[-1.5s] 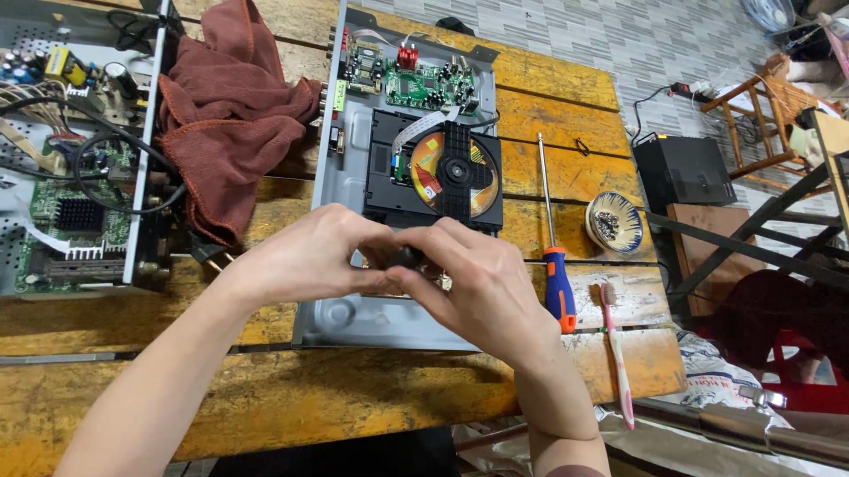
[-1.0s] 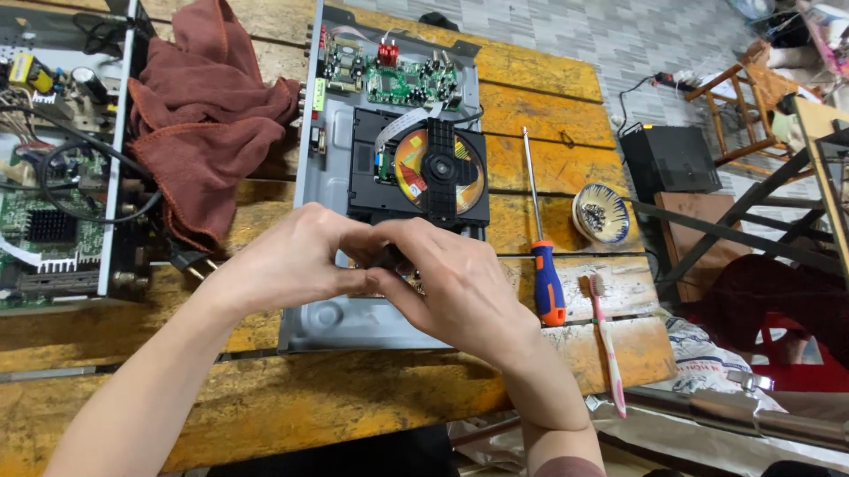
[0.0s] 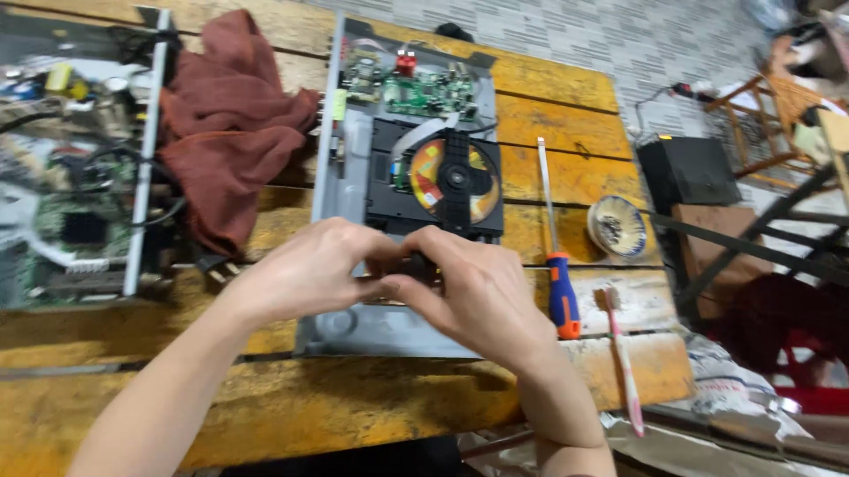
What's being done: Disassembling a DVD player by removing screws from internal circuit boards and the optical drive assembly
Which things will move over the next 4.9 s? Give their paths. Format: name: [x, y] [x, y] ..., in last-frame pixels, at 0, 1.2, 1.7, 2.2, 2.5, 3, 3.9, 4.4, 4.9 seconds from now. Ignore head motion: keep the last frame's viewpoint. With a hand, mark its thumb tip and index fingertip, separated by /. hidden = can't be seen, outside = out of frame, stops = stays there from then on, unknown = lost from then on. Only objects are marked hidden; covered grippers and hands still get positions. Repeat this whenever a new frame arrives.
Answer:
black-handled screwdriver: [417, 266] [422, 264] [418, 263] [403, 285] [393, 277] [418, 250] [551, 275] [563, 278] [456, 240]
left hand: [406, 287]/[402, 276] [397, 281]/[393, 270] [396, 280]/[386, 273] [406, 303]/[375, 291] [396, 304]/[377, 283] [406, 273]/[409, 251] [332, 187]/[311, 129] [323, 192]/[317, 134] [325, 197]/[320, 133]
right hand: [386, 284]/[408, 259] [400, 270]/[413, 251] [397, 270]/[407, 251] [394, 303]/[380, 270] [391, 291]/[381, 265] [418, 258]/[431, 228] [560, 297]/[573, 300] [587, 295]/[600, 293] [466, 224]/[499, 208]

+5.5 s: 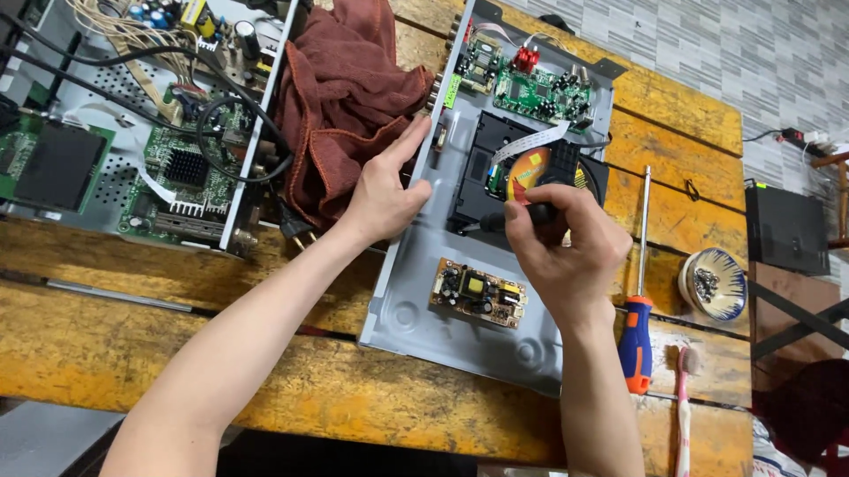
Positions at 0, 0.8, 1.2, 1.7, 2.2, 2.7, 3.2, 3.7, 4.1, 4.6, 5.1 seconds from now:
black-handled screwdriver: [504, 219] [505, 219] [502, 222] [525, 216] [508, 214] [525, 214] [512, 214] [520, 210] [520, 219] [523, 212] [526, 221]
left hand: [420, 185]/[432, 119] [424, 183]/[431, 117] [423, 183]/[431, 119] [479, 212]/[507, 172] [505, 231]/[491, 213] [503, 234]/[522, 203] [514, 235]/[505, 218] [513, 237]/[506, 209] [511, 242]/[506, 217] [499, 229]/[509, 215] [508, 239]/[511, 216]
right hand: [514, 199]/[529, 196] [516, 197]/[533, 194] [510, 198]/[527, 193] [508, 217]/[519, 193] [519, 220]/[508, 188] [523, 219]/[530, 182] [522, 216]/[517, 193] [514, 217]/[527, 189] [525, 224]/[525, 192] [519, 221]/[528, 185] [521, 226]/[522, 196]

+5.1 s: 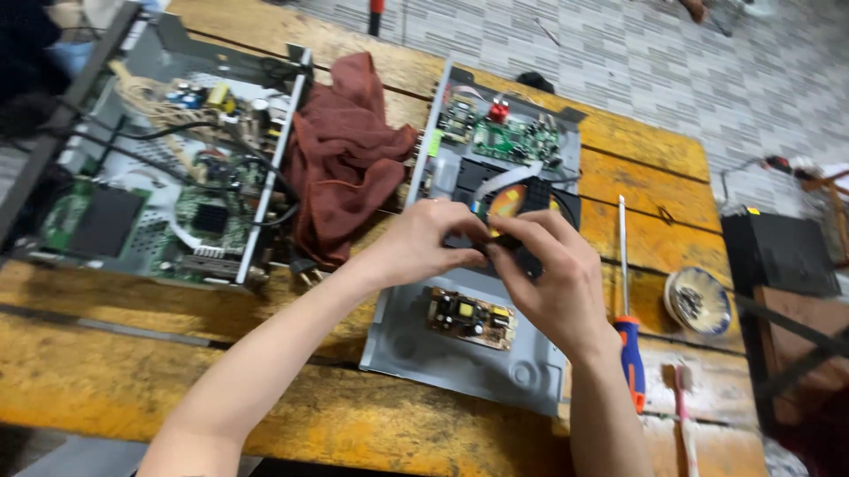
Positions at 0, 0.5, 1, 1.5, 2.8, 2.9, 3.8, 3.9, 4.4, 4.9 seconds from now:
black-handled screwdriver: [499, 242] [491, 237] [486, 237] [490, 239] [490, 247] [487, 245] [494, 241] [493, 243] [497, 241] [574, 233]
left hand: [486, 260]/[488, 241] [479, 254]/[489, 241] [488, 260]/[486, 243] [481, 253]/[489, 240] [485, 262]/[485, 240] [487, 261]/[488, 241] [484, 261]/[487, 237] [482, 260]/[483, 240] [486, 261]/[482, 236] [439, 195]/[425, 167]
right hand: [493, 246]/[489, 220] [500, 242]/[492, 205] [486, 245]/[492, 212] [496, 243]/[491, 205] [490, 253]/[482, 223] [502, 251]/[483, 223] [492, 246]/[498, 226] [492, 249]/[493, 228] [495, 248]/[498, 224] [593, 221]/[610, 215]

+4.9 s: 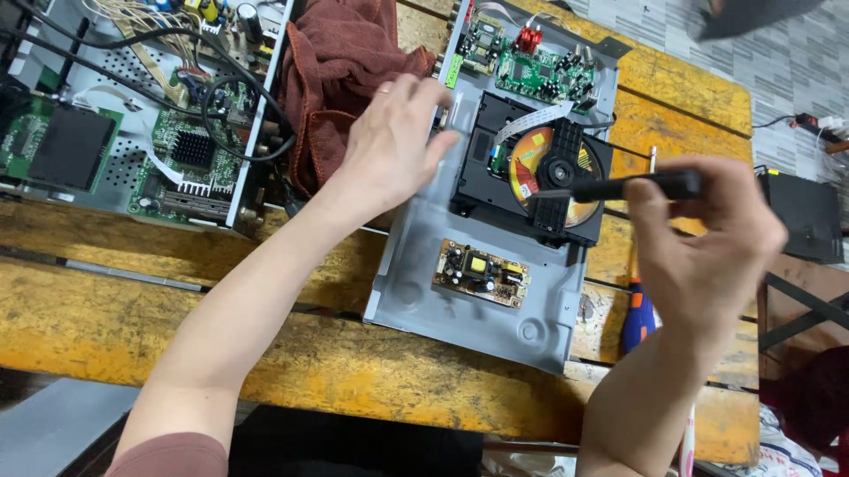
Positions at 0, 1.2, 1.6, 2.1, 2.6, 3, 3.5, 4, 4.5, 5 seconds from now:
black-handled screwdriver: [617, 188] [617, 242] [610, 252] [601, 252] [603, 253] [604, 253] [617, 249] [608, 257] [617, 249] [602, 255]
open grey DVD player with disc drive: [505, 180] [482, 208] stops
left hand: [457, 136]/[442, 102] [372, 196]/[381, 182] [539, 234]/[551, 216] [557, 261]/[581, 242] [564, 265]/[593, 246] [563, 265]/[592, 249] [567, 268]/[604, 249] [584, 278]/[589, 254] [581, 265]/[601, 248] [585, 276]/[577, 256]
right hand: [643, 176]/[664, 169] [645, 226]/[655, 204] [629, 243]/[637, 225] [620, 247]/[629, 229] [623, 249]/[630, 235] [620, 250]/[628, 238] [589, 245]/[624, 240] [603, 270]/[602, 251] [605, 245]/[619, 231] [615, 256]/[617, 256]

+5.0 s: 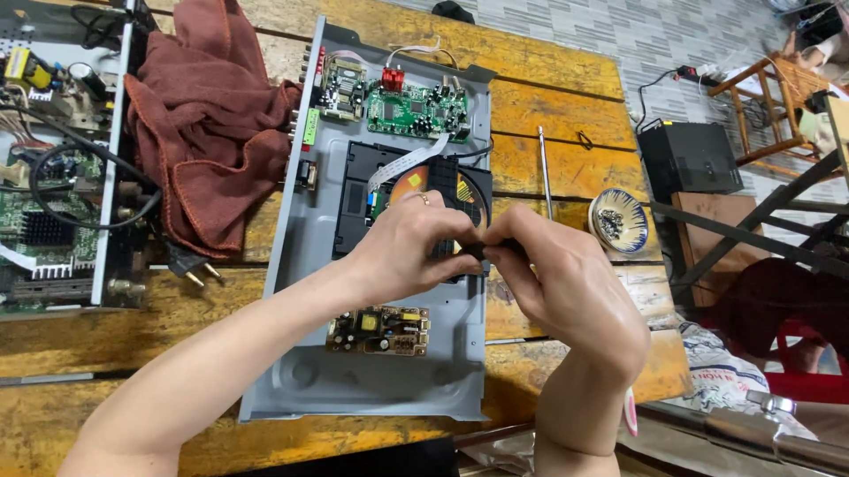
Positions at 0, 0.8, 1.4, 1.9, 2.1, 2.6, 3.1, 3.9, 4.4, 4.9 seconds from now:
black-handled screwdriver: [488, 248] [510, 242] [491, 263] [493, 258] [501, 253] [493, 255] [493, 245] [480, 242] stops
left hand: [483, 270]/[472, 252] [479, 266]/[489, 243] [477, 284]/[486, 257] [470, 272]/[487, 248] [471, 273]/[478, 252] [476, 273]/[485, 242] [474, 280]/[474, 246] [473, 266]/[493, 236] [473, 271]/[485, 239] [471, 268]/[479, 236]
right hand: [493, 248]/[494, 248] [484, 238]/[505, 206] [486, 272]/[490, 258] [495, 267]/[494, 246] [490, 257]/[515, 238] [485, 278]/[481, 222] [477, 257]/[499, 226] [486, 254]/[481, 200] [476, 255]/[481, 215] [466, 258]/[490, 221]

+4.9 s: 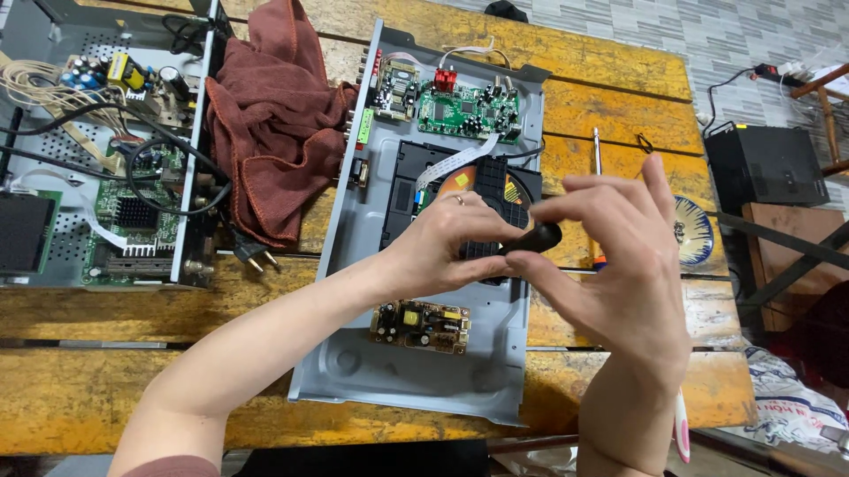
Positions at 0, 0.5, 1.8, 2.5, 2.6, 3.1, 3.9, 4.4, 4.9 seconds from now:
black-handled screwdriver: [529, 241] [530, 242] [534, 248] [605, 206] [601, 192] [545, 110] [542, 105] [535, 115] [546, 140]
open grey DVD player with disc drive: [430, 223] [430, 223] [430, 223] [430, 223] [430, 223] [430, 223] [430, 223] [427, 218] [434, 245]
left hand: [514, 268]/[524, 236] [515, 273]/[526, 235] [514, 271]/[536, 236] [483, 225]/[498, 200] [461, 211]/[477, 198] [451, 182]/[457, 158] [451, 171]/[454, 151] [384, 126]/[355, 74] [367, 131]/[361, 101]
right hand: [510, 256]/[537, 219] [533, 253]/[529, 222] [548, 266]/[520, 237] [626, 187]/[642, 177] [623, 169]/[643, 156] [572, 74]/[582, 71] [567, 68]/[579, 68] [548, 96]/[559, 81] [559, 120]/[567, 108]

